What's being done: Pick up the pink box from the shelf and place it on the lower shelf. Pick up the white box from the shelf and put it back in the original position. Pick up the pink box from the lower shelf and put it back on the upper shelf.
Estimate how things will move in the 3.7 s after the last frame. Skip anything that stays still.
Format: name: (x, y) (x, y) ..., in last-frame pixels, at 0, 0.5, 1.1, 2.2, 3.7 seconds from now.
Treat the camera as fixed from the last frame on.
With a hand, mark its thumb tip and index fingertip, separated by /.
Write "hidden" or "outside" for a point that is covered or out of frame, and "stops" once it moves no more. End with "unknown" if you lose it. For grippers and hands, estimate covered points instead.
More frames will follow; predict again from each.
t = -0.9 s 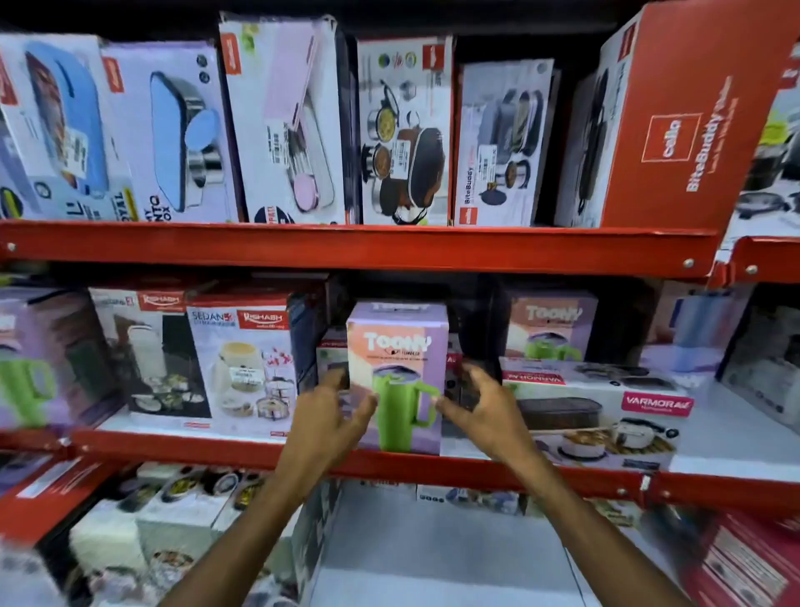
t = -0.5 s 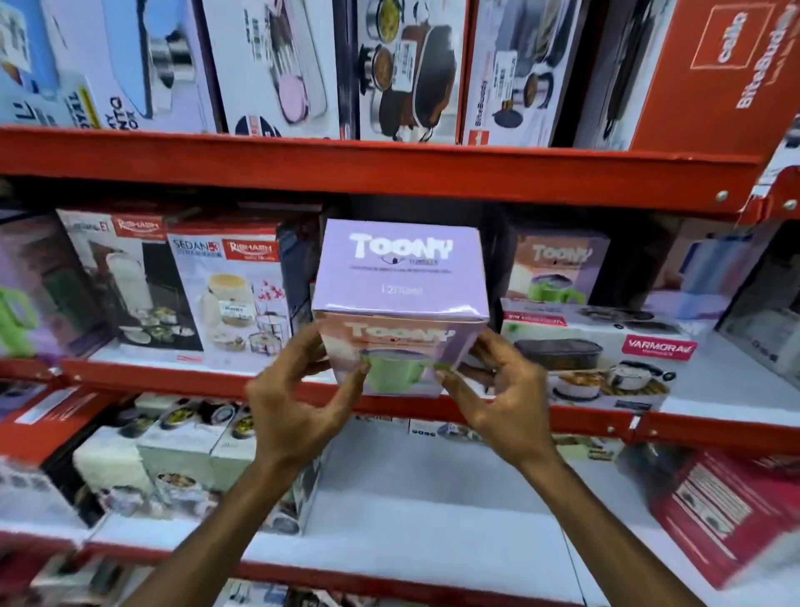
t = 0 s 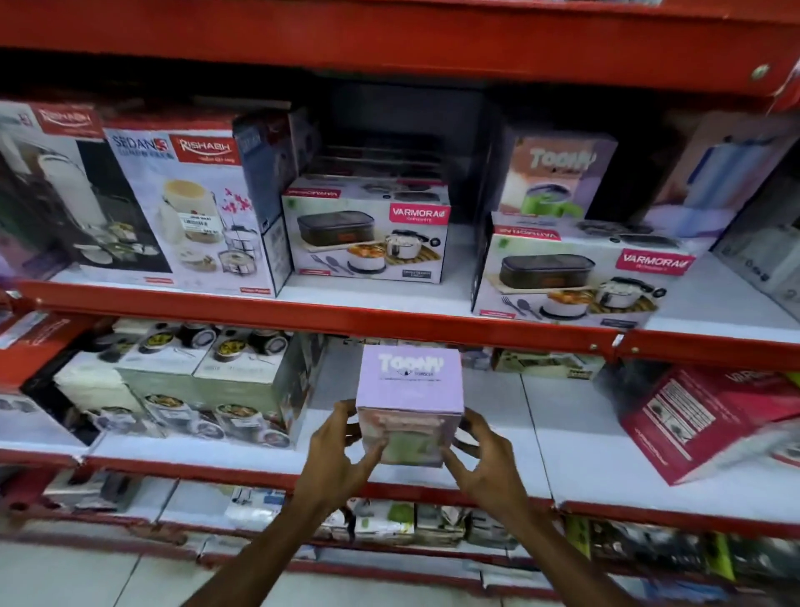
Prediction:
pink and purple Toony tumbler box: (410, 404) (416, 420) (416, 420) (416, 420) (515, 301)
white Varmora lunch box carton: (579, 275) (579, 275) (577, 274) (359, 260) (360, 253)
left hand: (389, 443)/(373, 405) (355, 439)/(362, 403) (518, 277)/(497, 246) (291, 262)/(266, 233) (471, 322)/(453, 267)
right hand: (437, 445)/(450, 401) (468, 441)/(472, 398) (629, 293)/(648, 276) (410, 274)/(446, 250) (578, 310)/(584, 271)

